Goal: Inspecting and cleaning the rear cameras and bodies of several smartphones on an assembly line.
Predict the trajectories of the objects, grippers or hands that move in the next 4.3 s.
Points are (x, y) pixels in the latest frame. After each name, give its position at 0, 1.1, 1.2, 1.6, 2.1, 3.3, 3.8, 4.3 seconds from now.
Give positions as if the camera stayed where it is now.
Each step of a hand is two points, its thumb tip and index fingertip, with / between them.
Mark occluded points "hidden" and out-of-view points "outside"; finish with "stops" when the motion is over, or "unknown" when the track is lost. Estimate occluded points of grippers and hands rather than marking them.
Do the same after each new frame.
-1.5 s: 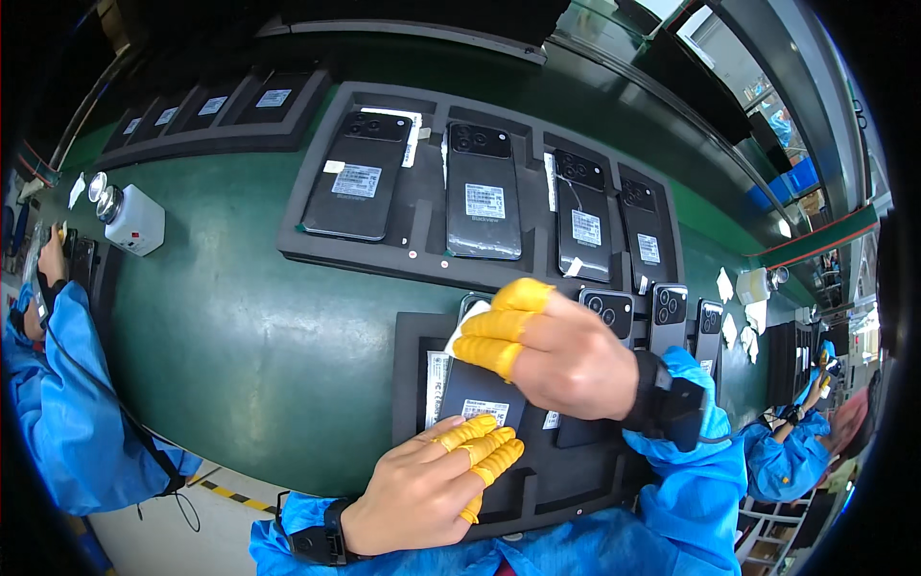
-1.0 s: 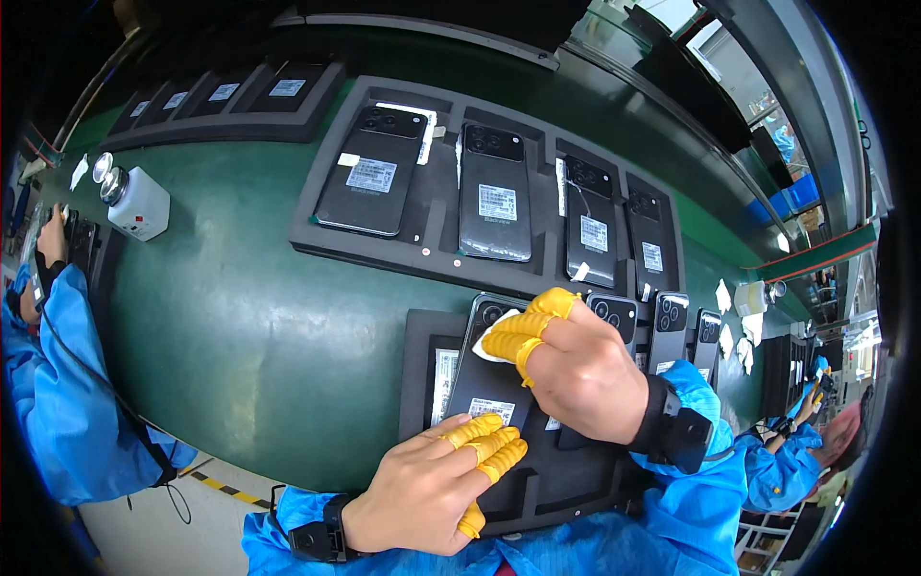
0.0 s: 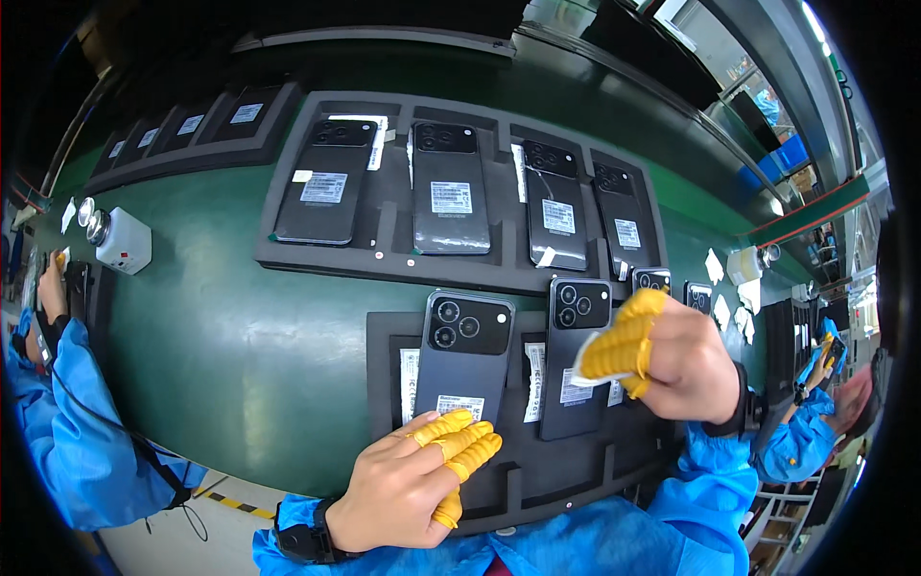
white cleaning wipe: (587, 366) (476, 331) (489, 332) (508, 309) (592, 350) (511, 275) (512, 366) (730, 303)
left hand: (444, 480)/(493, 445) (442, 475)/(484, 442) (442, 475)/(483, 443) (446, 464)/(488, 436) (442, 460)/(484, 433) (455, 469)/(490, 445) (450, 470)/(492, 439) (450, 462)/(487, 442)
right hand: (626, 381)/(604, 372) (506, 403)/(479, 374) (516, 400)/(495, 375) (529, 361)/(513, 334) (615, 376)/(595, 360) (539, 303)/(523, 282) (554, 387)/(536, 373) (747, 319)/(736, 304)

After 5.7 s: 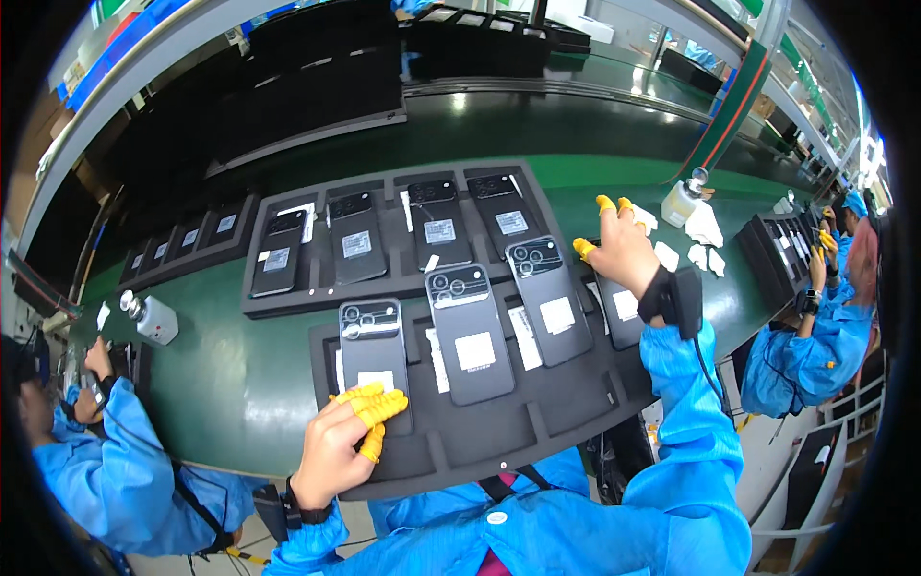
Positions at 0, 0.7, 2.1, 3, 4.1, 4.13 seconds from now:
dark gray smartphone: (374, 363) (383, 370) (340, 348) (374, 394) (407, 501) (407, 501)
dark gray smartphone: (469, 334) (469, 334) (469, 334) (469, 334) (476, 318) (487, 340)
dark gray smartphone: (550, 301) (550, 301) (550, 301) (550, 301) (584, 361) (580, 370)
dark gray smartphone: (619, 295) (643, 361) (678, 268) (641, 322) hidden hidden
left hand: (375, 428)/(398, 403) (374, 334)/(327, 282) (289, 342)/(336, 320) (395, 361)/(335, 303) (517, 352)/(473, 258) (520, 393)/(488, 280)
right hand: (585, 240)/(605, 206) (616, 411)/(693, 306) (716, 264)/(687, 241) (618, 320)/(635, 256) (578, 422)/(628, 293) (577, 435)/(626, 305)

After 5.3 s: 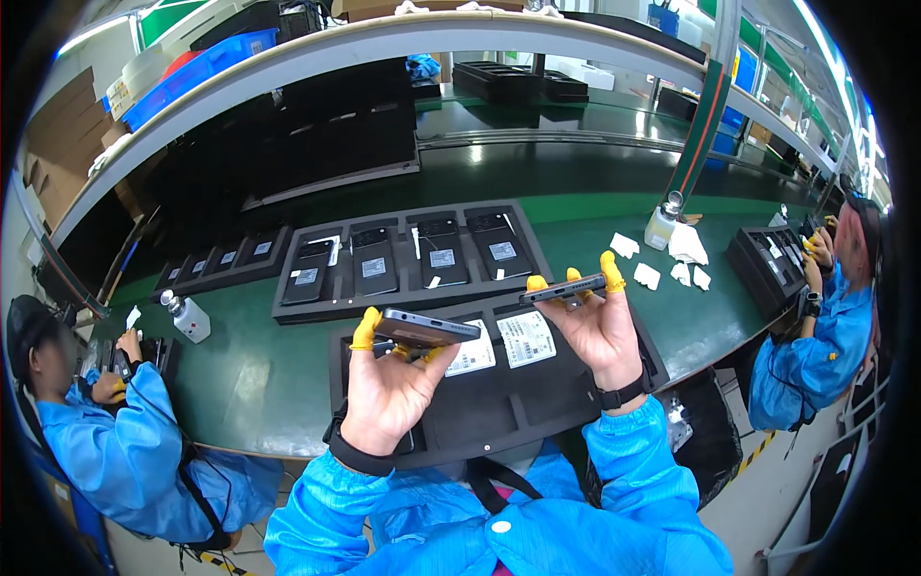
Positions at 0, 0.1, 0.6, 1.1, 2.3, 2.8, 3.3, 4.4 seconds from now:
dark gray smartphone: (396, 425) (396, 425) (396, 425) (396, 425) (298, 331) (428, 169) hidden hidden
dark gray smartphone: (427, 328) (428, 332) (421, 332) (473, 365) (377, 378) (479, 186) hidden hidden
dark gray smartphone: (567, 289) (566, 289) (567, 292) (547, 360) (476, 357) (522, 178) hidden hidden
dark gray smartphone: hidden hidden hidden (611, 332) (566, 316) (565, 179) hidden hidden
black foam tray: (497, 379) (497, 379) (497, 379) (497, 379) (429, 339) (490, 170) (628, 156) (628, 156)
black foam tray: (409, 259) (409, 259) (409, 259) (409, 259) (409, 259) (409, 259) (408, 261) (482, 364)
dark gray smartphone: (374, 261) (374, 261) (374, 261) (374, 261) (374, 261) (374, 261) (374, 257) (440, 389)
dark gray smartphone: (440, 252) (440, 252) (440, 252) (440, 252) (440, 252) (440, 252) (441, 250) (508, 367)
dark gray smartphone: (498, 243) (498, 243) (498, 243) (498, 243) (498, 243) (498, 243) (498, 240) (578, 344)
black foam tray with phones: (223, 259) (223, 259) (223, 259) (223, 259) (223, 259) (223, 259) (223, 259) (446, 192)
left hand: (364, 315)/(426, 320) (361, 315)/(425, 324) (400, 296)/(380, 274) (493, 342)/(444, 299) (241, 405)/(231, 388) (412, 175)/(402, 177) (308, 213)/(299, 207) (545, 183)/(517, 161)
right hand: (609, 256)/(575, 268) (609, 257)/(575, 268) (551, 281)/(598, 217) (512, 351)/(533, 293) (609, 326)/(616, 307) (586, 179)/(596, 170) (459, 330)/(455, 302) (538, 456)/(528, 433)

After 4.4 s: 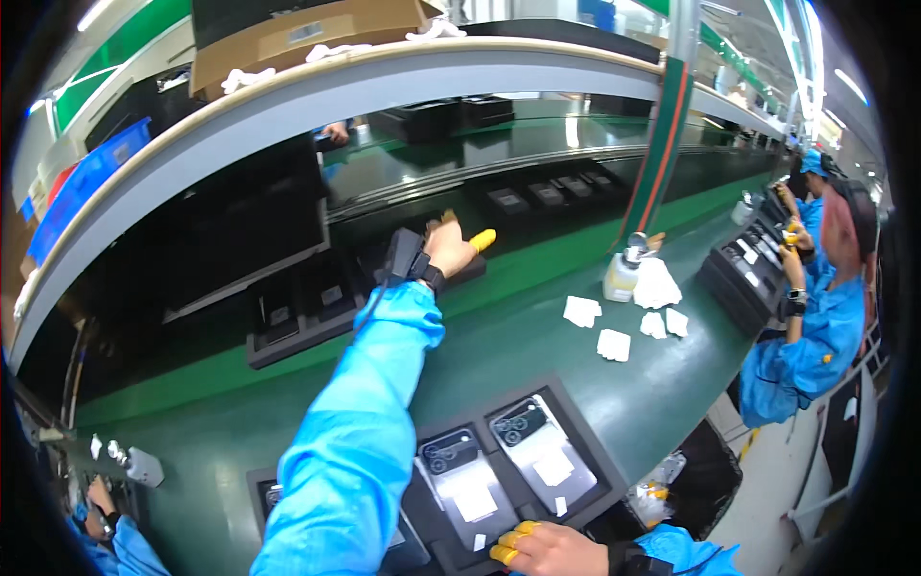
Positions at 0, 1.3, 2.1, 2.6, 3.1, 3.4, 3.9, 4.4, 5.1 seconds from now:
black foam tray: (439, 490) (423, 510) (421, 500) stops
dark gray smartphone: hidden (287, 548) (289, 538) (296, 538) (304, 528) (303, 524) (285, 509) (281, 488) (281, 488)
dark gray smartphone: (396, 533) (380, 528) (384, 518) (385, 516) (385, 514) (385, 514) (385, 514) (384, 521) (377, 516)
dark gray smartphone: (468, 490) (482, 503) (483, 492) (481, 490) (476, 487) (476, 487) (476, 487) (472, 493) (443, 428)
dark gray smartphone: (544, 455) (554, 494) (542, 487) (547, 478) (552, 461) (550, 464) (537, 438) (527, 405) (527, 405)
black foam tray with phones: (360, 292) (576, 254) stops
left hand: (483, 240)/(447, 218) (254, 534)/(239, 521) (265, 527)/(247, 511) (266, 523)/(251, 510) (319, 478)/(303, 469) (313, 467)/(298, 463) (286, 446)/(266, 436) (380, 454)/(366, 447) (385, 455)/(347, 436)
right hand: (517, 567)/(502, 549) (614, 408)/(627, 387) (605, 399)/(615, 381) (590, 402)/(601, 384) (507, 401)/(516, 389) (497, 409)/(510, 397) (495, 394)/(501, 365) (433, 448)/(436, 437) (399, 404)/(405, 367)

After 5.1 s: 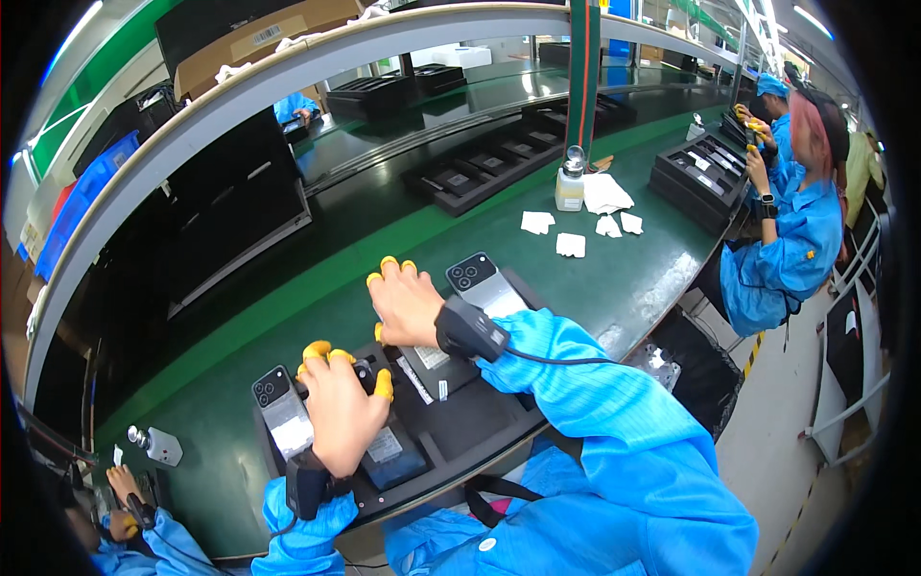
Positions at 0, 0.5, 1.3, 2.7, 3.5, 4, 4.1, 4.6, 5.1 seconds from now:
dark gray smartphone: (377, 432) (364, 391) (358, 382) stops
clear protective film: hidden hidden hidden (438, 335) (443, 334) (347, 376) (344, 410) (343, 228) (352, 355)
left hand: (378, 375)/(342, 361) (359, 329)/(324, 317) (506, 396)/(496, 349) (426, 377)/(426, 365) (417, 384)/(419, 361) (511, 441)/(491, 393) (508, 468)/(491, 417) (405, 515)/(390, 497) (399, 526)/(389, 506)
right hand: (386, 332)/(386, 296) (500, 296)/(495, 278) (524, 331)/(523, 327) (468, 408)/(469, 384) (476, 366)/(469, 362) (374, 360)/(358, 342) (372, 408)/(357, 395) (386, 296)/(358, 286) (386, 444)/(378, 411)

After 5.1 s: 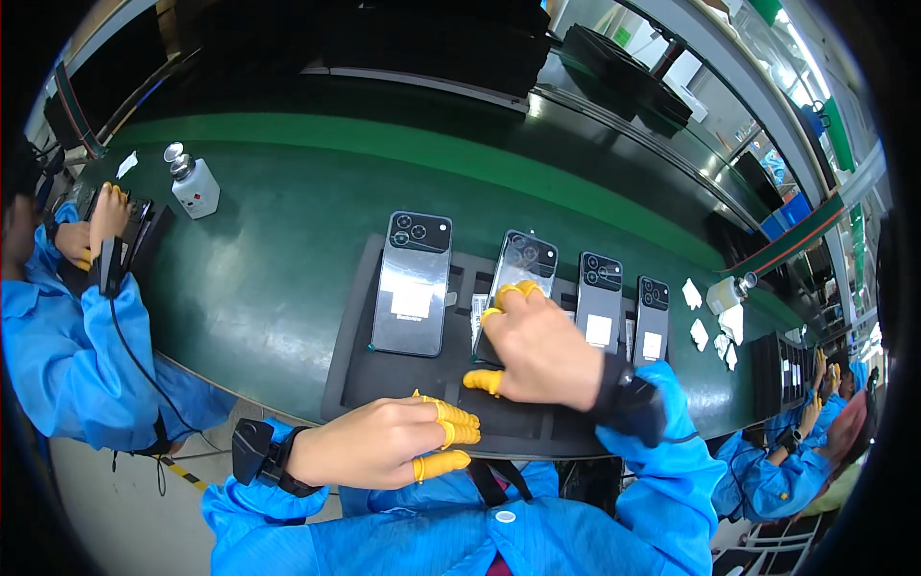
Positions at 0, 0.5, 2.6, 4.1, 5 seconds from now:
dark gray smartphone: (413, 284) (413, 284) (404, 286) (453, 293) (429, 295)
left hand: (458, 471)/(458, 442) (497, 432)/(495, 371) (427, 353)/(385, 297) (455, 383)/(413, 303) (386, 334)/(399, 312)
right hand: (481, 371)/(496, 334) (534, 318)/(528, 313) (778, 482)/(796, 471) (666, 486)/(661, 473) (655, 471)/(651, 463)

